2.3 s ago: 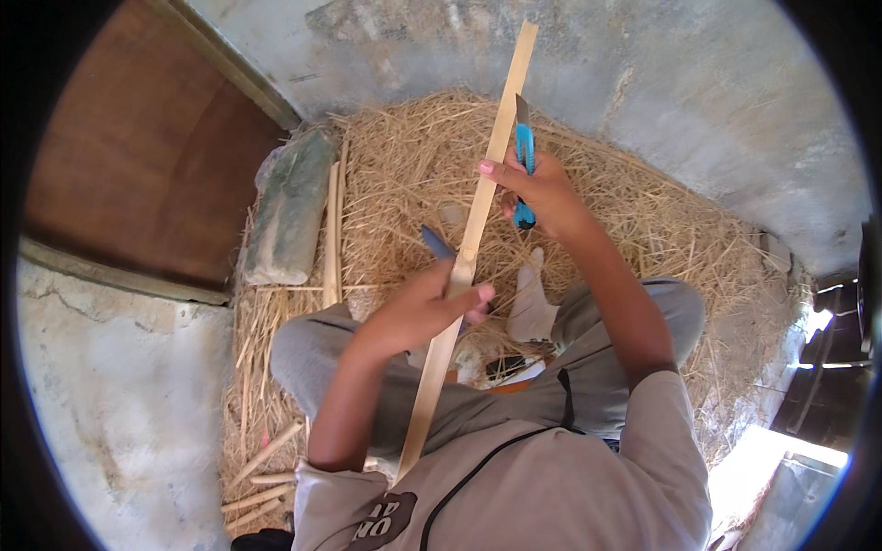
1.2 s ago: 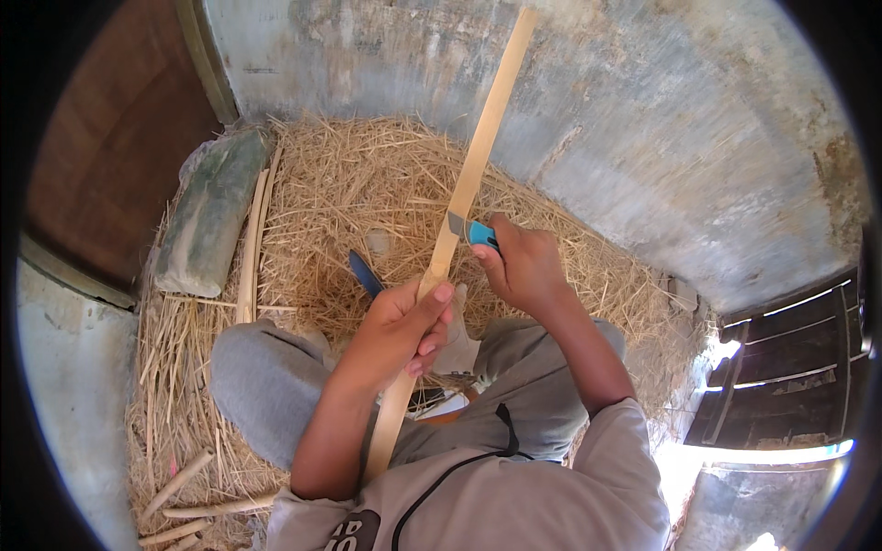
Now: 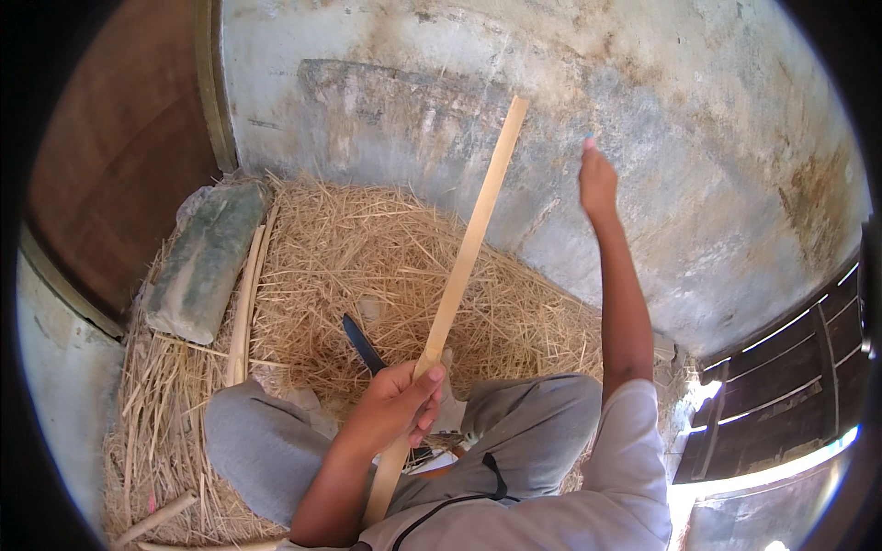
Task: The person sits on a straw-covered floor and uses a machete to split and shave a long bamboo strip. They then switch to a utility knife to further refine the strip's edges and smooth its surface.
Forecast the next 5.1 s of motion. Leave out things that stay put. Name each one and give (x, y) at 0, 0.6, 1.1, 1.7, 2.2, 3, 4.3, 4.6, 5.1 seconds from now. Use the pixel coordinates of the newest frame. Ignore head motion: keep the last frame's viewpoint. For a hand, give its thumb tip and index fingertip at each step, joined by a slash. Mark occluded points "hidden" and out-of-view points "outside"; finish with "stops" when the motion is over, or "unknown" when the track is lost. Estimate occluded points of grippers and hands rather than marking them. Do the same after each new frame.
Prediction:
long bamboo strip: (440, 331) (472, 338) (462, 333) (472, 334) (481, 341) (471, 347) (469, 354) (469, 350) (448, 344)
light blue utility knife: (590, 139) (580, 136) (531, 224) (538, 230) (607, 174) (531, 266) (540, 255) (559, 186) (535, 217)
left hand: (439, 366)/(434, 395) (462, 385)/(454, 413) (451, 383)/(445, 412) (449, 396)/(447, 429) (456, 397)/(453, 432) (458, 406)/(449, 429) (465, 409)/(446, 418) (461, 408)/(436, 413) (444, 403)/(424, 400)
right hand: (583, 143)/(577, 164) (578, 143)/(578, 156) (524, 232)/(534, 235) (537, 235)/(537, 235) (603, 180)/(594, 196) (532, 266)/(539, 269) (536, 262)/(548, 270) (551, 198)/(564, 216) (538, 216)/(559, 235)

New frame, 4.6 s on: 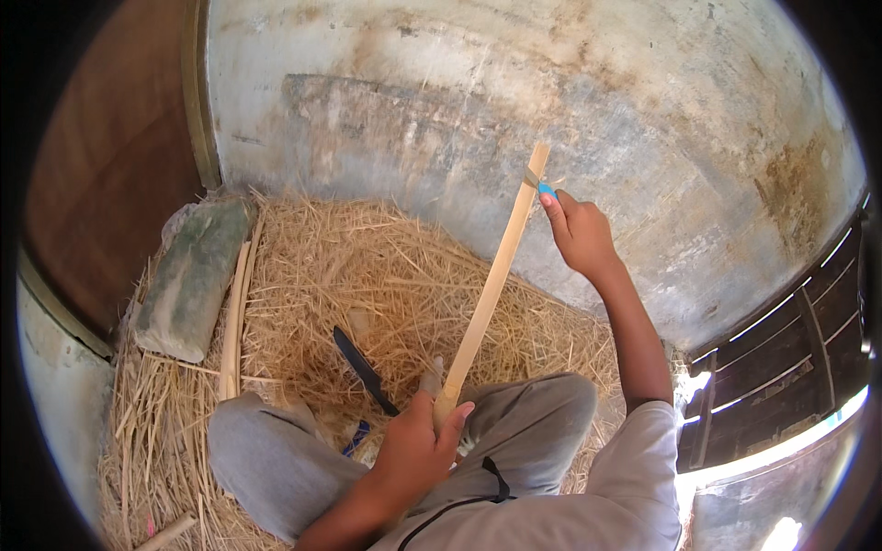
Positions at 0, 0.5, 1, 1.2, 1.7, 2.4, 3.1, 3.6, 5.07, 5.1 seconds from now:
long bamboo strip: (469, 351) (447, 346) (443, 341) (471, 359) (456, 348) (467, 359) (493, 366) (442, 340) (436, 343) (434, 343)
light blue utility knife: (546, 191) (525, 221) (509, 211) (582, 146) (524, 246) (555, 198) (627, 157) (483, 296) (513, 239) (504, 249)
left hand: (465, 407)/(439, 415) (447, 404)/(427, 403) (445, 395)/(423, 395) (456, 409)/(434, 410) (453, 400)/(436, 420) (457, 412)/(442, 425) (468, 415)/(449, 431) (441, 387)/(429, 406) (442, 399)/(435, 399) (440, 397)/(432, 396)
right hand: (540, 203)/(552, 221) (528, 221)/(548, 238) (505, 217)/(536, 223) (571, 149)/(589, 169) (522, 257)/(537, 264) (552, 207)/(558, 231) (605, 154)/(600, 168) (475, 307)/(490, 297) (507, 251)/(526, 253) (503, 258)/(524, 258)

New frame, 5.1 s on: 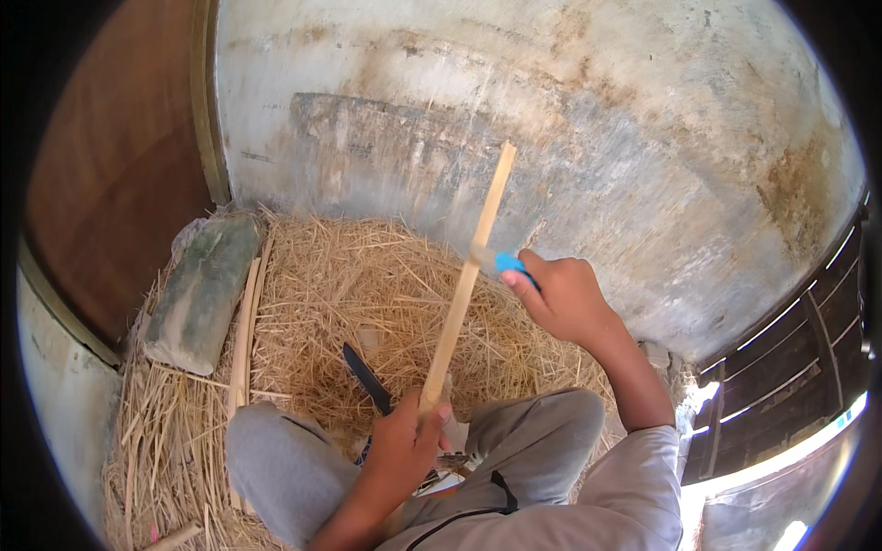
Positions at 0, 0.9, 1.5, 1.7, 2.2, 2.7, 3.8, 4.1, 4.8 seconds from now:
long bamboo strip: (442, 358) (454, 367) (474, 382) (479, 380) (446, 365) (424, 358) (455, 372) (460, 373) (465, 369)
light blue utility knife: (510, 266) (570, 177) (569, 186) (589, 167) (484, 325) (466, 283) (541, 209) (524, 235) (533, 244)
left hand: (449, 411)/(440, 410) (453, 421)/(436, 426) (466, 430)/(447, 432) (474, 431)/(456, 435) (447, 414)/(428, 420) (431, 404)/(411, 409) (453, 427)/(433, 431) (455, 426)/(434, 432) (464, 418)/(451, 432)
right hand: (509, 275)/(529, 275) (565, 185)/(581, 219) (569, 181)/(590, 212) (591, 173)/(600, 207) (483, 338)/(513, 331) (464, 290)/(501, 282) (544, 210)/(576, 247) (529, 234)/(566, 265) (537, 247)/(546, 261)

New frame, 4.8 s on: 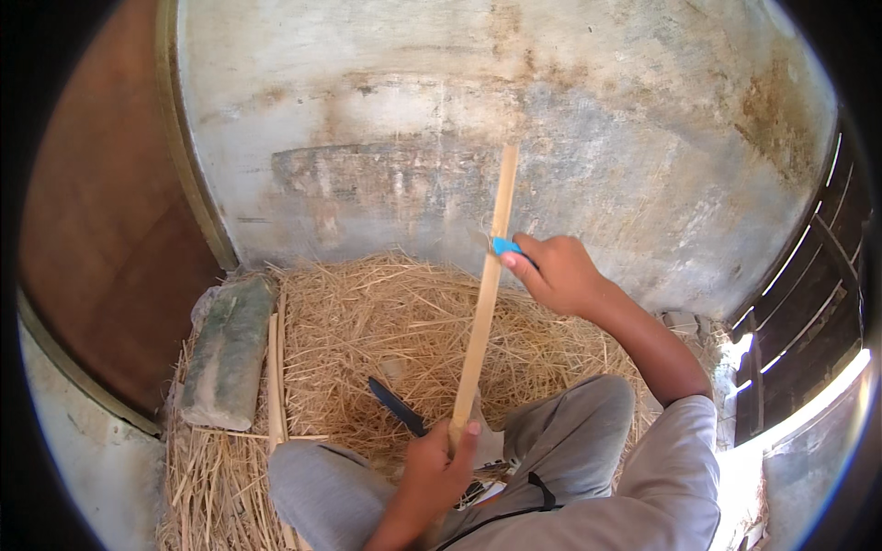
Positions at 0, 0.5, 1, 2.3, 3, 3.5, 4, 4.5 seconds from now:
long bamboo strip: (469, 379) (459, 381) (444, 379) (454, 373) (483, 371) (483, 368) (465, 360) (480, 371)
light blue utility knife: (507, 248) (505, 271) (480, 284) (499, 316) (510, 291) (501, 347) (491, 298) (508, 338)
left hand: (475, 424)/(468, 441) (470, 432)/(457, 444) (456, 431)/(452, 445) (462, 401)/(451, 408) (486, 391)/(483, 414) (488, 390)/(485, 414) (475, 383)/(477, 404) (486, 389)/(488, 415)
right hand: (508, 249)/(527, 260) (504, 288)/(526, 282) (479, 301)/(508, 284) (501, 320)/(501, 330) (511, 299)/(516, 308) (498, 355)/(507, 352) (499, 294)/(509, 302) (501, 346)/(509, 342)

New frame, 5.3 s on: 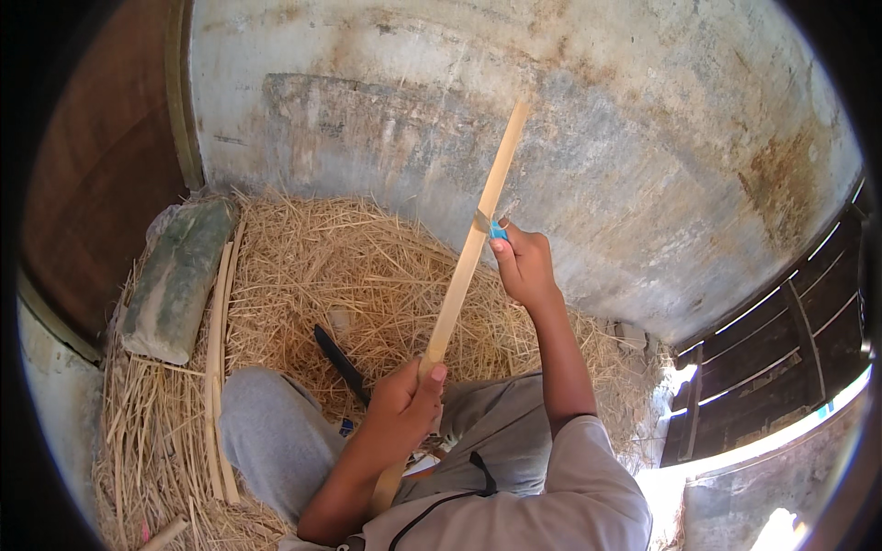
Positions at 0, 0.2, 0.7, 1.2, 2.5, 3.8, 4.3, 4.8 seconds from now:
long bamboo strip: (441, 335) (436, 330) (477, 356) (445, 344) (456, 347) (433, 332) (421, 314) (448, 330)
light blue utility knife: (498, 233) (494, 218) (515, 235) (535, 252) (529, 198) (446, 334) (438, 286) (470, 308)
left hand: (443, 368)/(440, 392) (436, 364)/(435, 389) (462, 394)/(463, 411) (449, 377)/(442, 373) (451, 395)/(434, 396) (420, 376)/(422, 404) (410, 366)/(415, 395) (425, 380)/(429, 412)
right hand: (490, 237)/(497, 244) (484, 221)/(490, 226) (572, 137)/(554, 156) (529, 257)/(519, 281) (536, 193)/(559, 215) (437, 333)/(443, 333) (459, 266)/(456, 283) (470, 286)/(467, 305)

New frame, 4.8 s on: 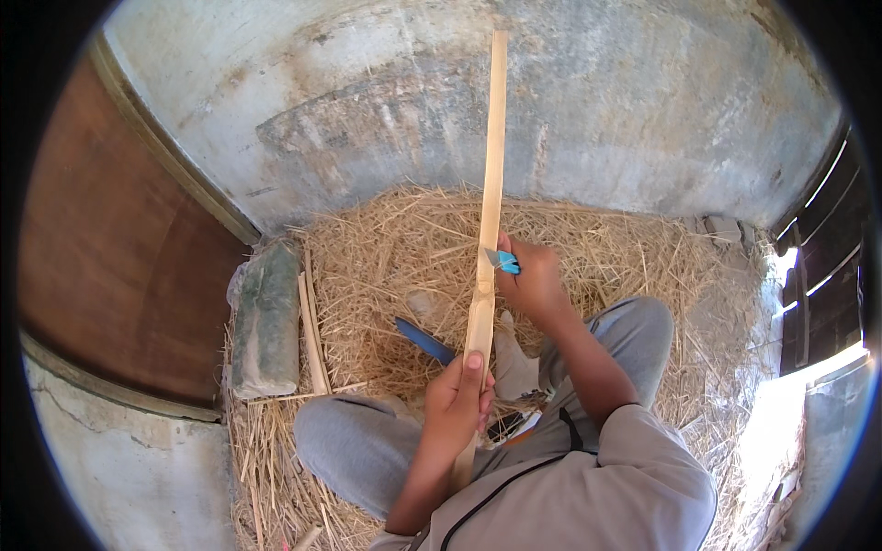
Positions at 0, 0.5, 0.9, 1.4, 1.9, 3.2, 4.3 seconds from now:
long bamboo strip: (484, 293) (501, 306) (497, 308) (509, 303) (507, 306) (514, 308) (477, 317)
light blue utility knife: (507, 262) (538, 149) (535, 153) (556, 101) (554, 67) (559, 18) (498, 154)
left hand: (471, 353)/(487, 382) (484, 363)/(498, 391) (481, 366)/(496, 389) (498, 370)/(507, 380) (496, 370)/(507, 378) (472, 363)/(481, 380) (480, 380)/(473, 371)
right hand: (497, 240)/(506, 258) (526, 146)/(523, 170) (523, 146)/(527, 170) (546, 100)/(549, 121) (546, 63)/(548, 84) (538, 25)/(537, 37) (518, 141)/(538, 149)

